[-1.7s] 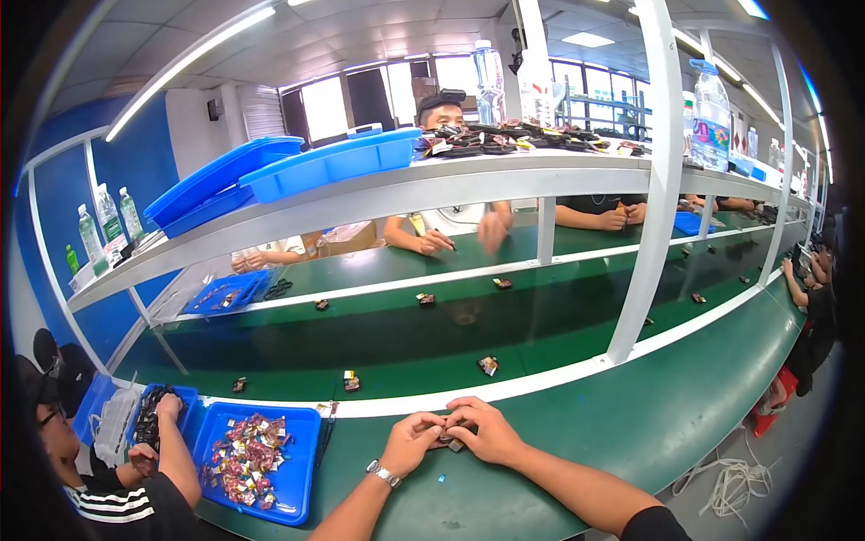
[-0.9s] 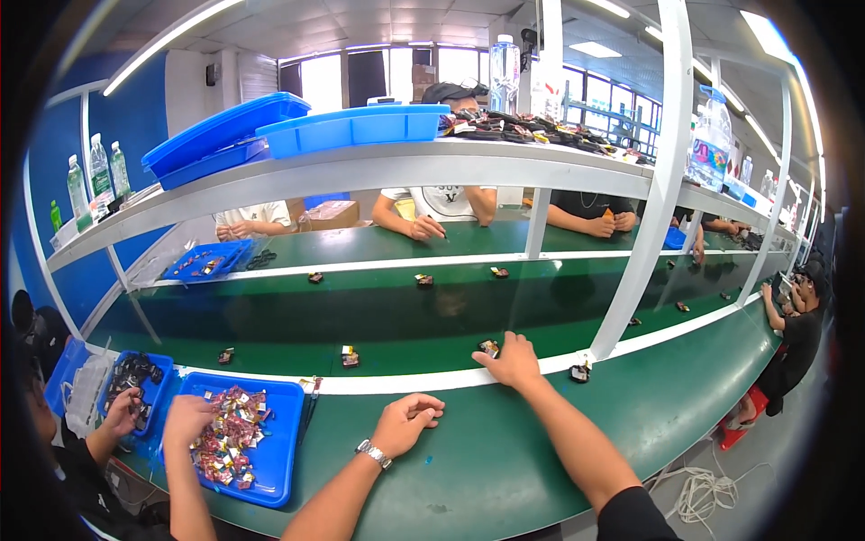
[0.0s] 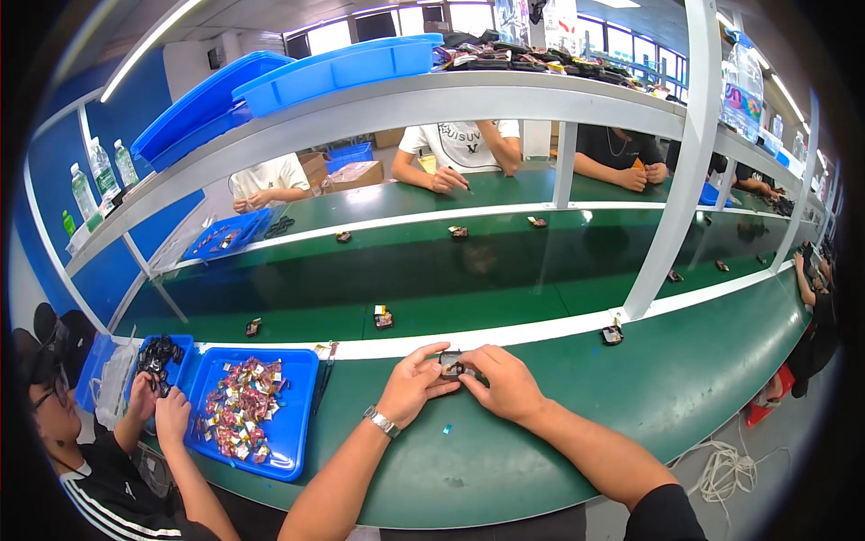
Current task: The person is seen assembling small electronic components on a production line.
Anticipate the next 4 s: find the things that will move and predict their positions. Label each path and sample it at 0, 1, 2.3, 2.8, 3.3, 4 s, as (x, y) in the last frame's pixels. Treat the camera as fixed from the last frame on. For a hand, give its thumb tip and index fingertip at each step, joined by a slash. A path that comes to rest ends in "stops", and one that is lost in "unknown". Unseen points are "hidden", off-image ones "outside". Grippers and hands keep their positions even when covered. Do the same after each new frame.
left hand: (441, 365)/(448, 345) (449, 376)/(458, 360) (443, 366)/(449, 354) (441, 367)/(447, 355) unknown
right hand: (465, 381)/(466, 369) (462, 385)/(461, 378) (456, 378)/(450, 368) stops

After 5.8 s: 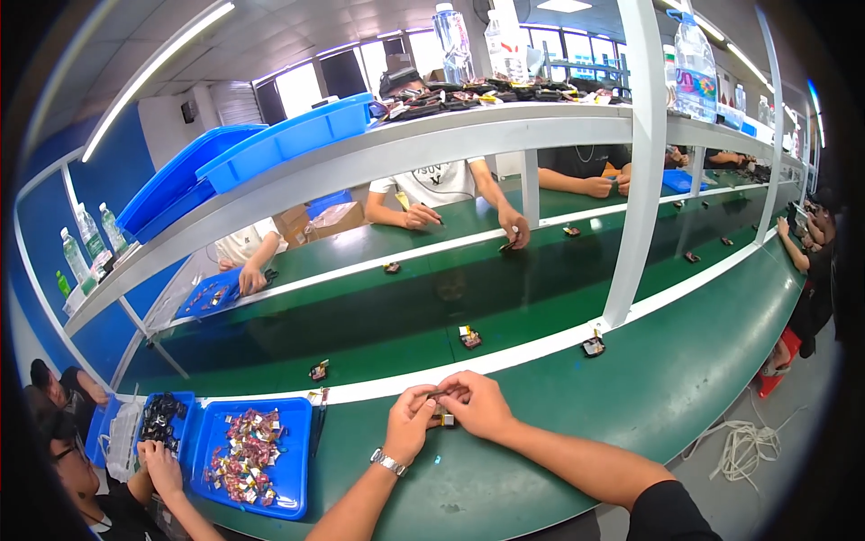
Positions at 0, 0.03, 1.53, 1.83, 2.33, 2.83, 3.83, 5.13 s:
right hand: (446, 395)/(444, 384) (448, 391)/(446, 380) (450, 406)/(452, 393) (450, 408)/(449, 402) (453, 408)/(451, 404) (451, 414)/(448, 407) (444, 415)/(437, 408) (447, 410)/(446, 399)

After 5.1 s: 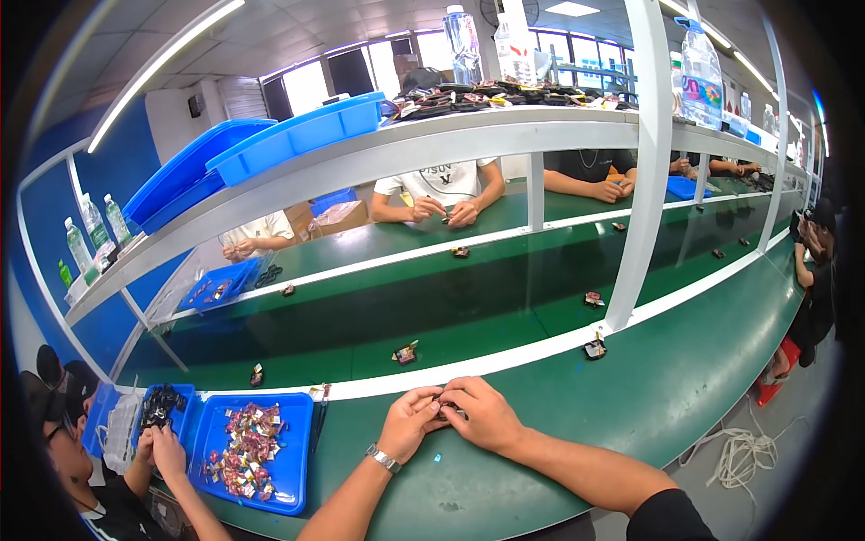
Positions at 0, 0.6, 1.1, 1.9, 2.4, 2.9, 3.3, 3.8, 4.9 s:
small black electronic module: (442, 407) (439, 408) (442, 404) (514, 325) stops
small black electronic module: (404, 354) (404, 354) (404, 354) (427, 352) (417, 424) (432, 407) stops
left hand: (436, 403)/(441, 391) (434, 405)/(441, 391) (436, 403)/(440, 389) (431, 389)/(436, 384) (424, 388)/(443, 390) (431, 401)/(440, 383) stops
right hand: (447, 409)/(446, 398) (448, 408)/(449, 403) (448, 407)/(449, 398) (433, 354)/(461, 325) (462, 421)/(440, 379) (442, 410)/(442, 393) (449, 404)/(447, 398) stops

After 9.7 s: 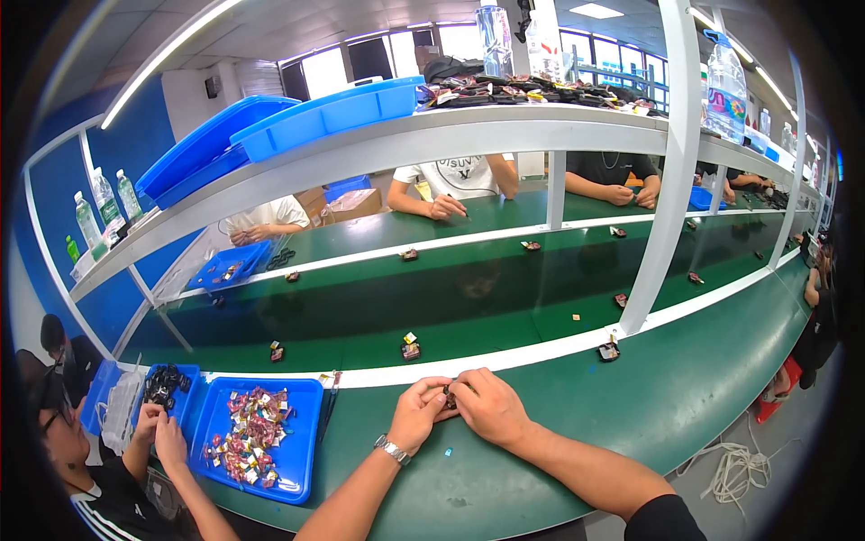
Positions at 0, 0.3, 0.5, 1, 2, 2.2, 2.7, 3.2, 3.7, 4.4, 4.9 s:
small black electronic module: (450, 398) (447, 398) (451, 398) (456, 401) (463, 401) (462, 398) (465, 392) (457, 396) (508, 323) (578, 311) (578, 311)
small black electronic module: (411, 349) (411, 349) (411, 349) (411, 349) (411, 349) (411, 349) (411, 349) (411, 349) (411, 349) (459, 417) (465, 403)
left hand: (444, 395)/(449, 382) (443, 395)/(449, 382) (443, 394)/(449, 382) (446, 395)/(448, 385) (447, 400)/(449, 384) (445, 399)/(446, 383) (438, 397)/(437, 381) (441, 395)/(440, 378) (444, 386)/(448, 372) (445, 397)/(460, 399) (452, 409)/(461, 388)
right hand: (461, 402)/(457, 392) (465, 401)/(459, 393) (464, 398)/(461, 392) (459, 404)/(458, 395) (460, 406)/(459, 396) (460, 407)/(458, 397) (454, 409)/(450, 389) (452, 410)/(448, 388) (501, 328)/(515, 306) (475, 419)/(455, 377) (473, 414)/(468, 404)

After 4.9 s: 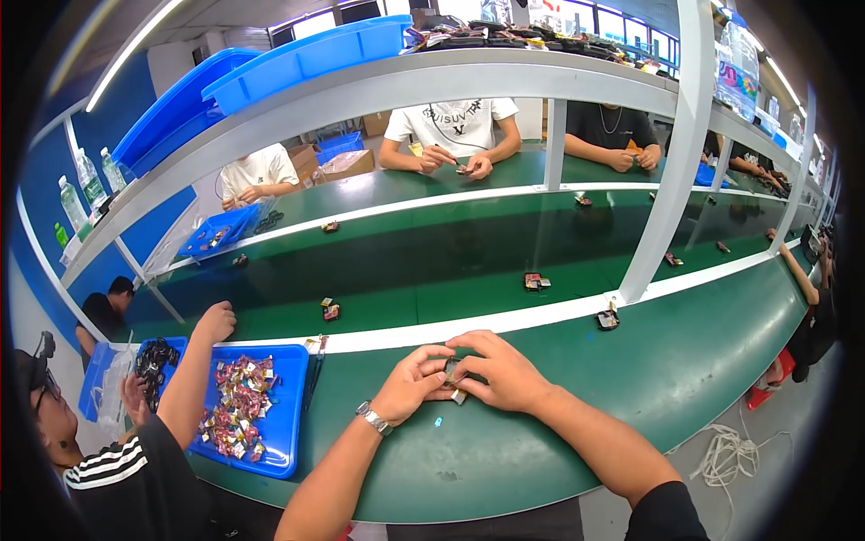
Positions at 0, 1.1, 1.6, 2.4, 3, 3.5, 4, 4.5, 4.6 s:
small black electronic module: (453, 376) (464, 377) (459, 380) (458, 378) (456, 377) (462, 373) (463, 370) (472, 367) (473, 367)

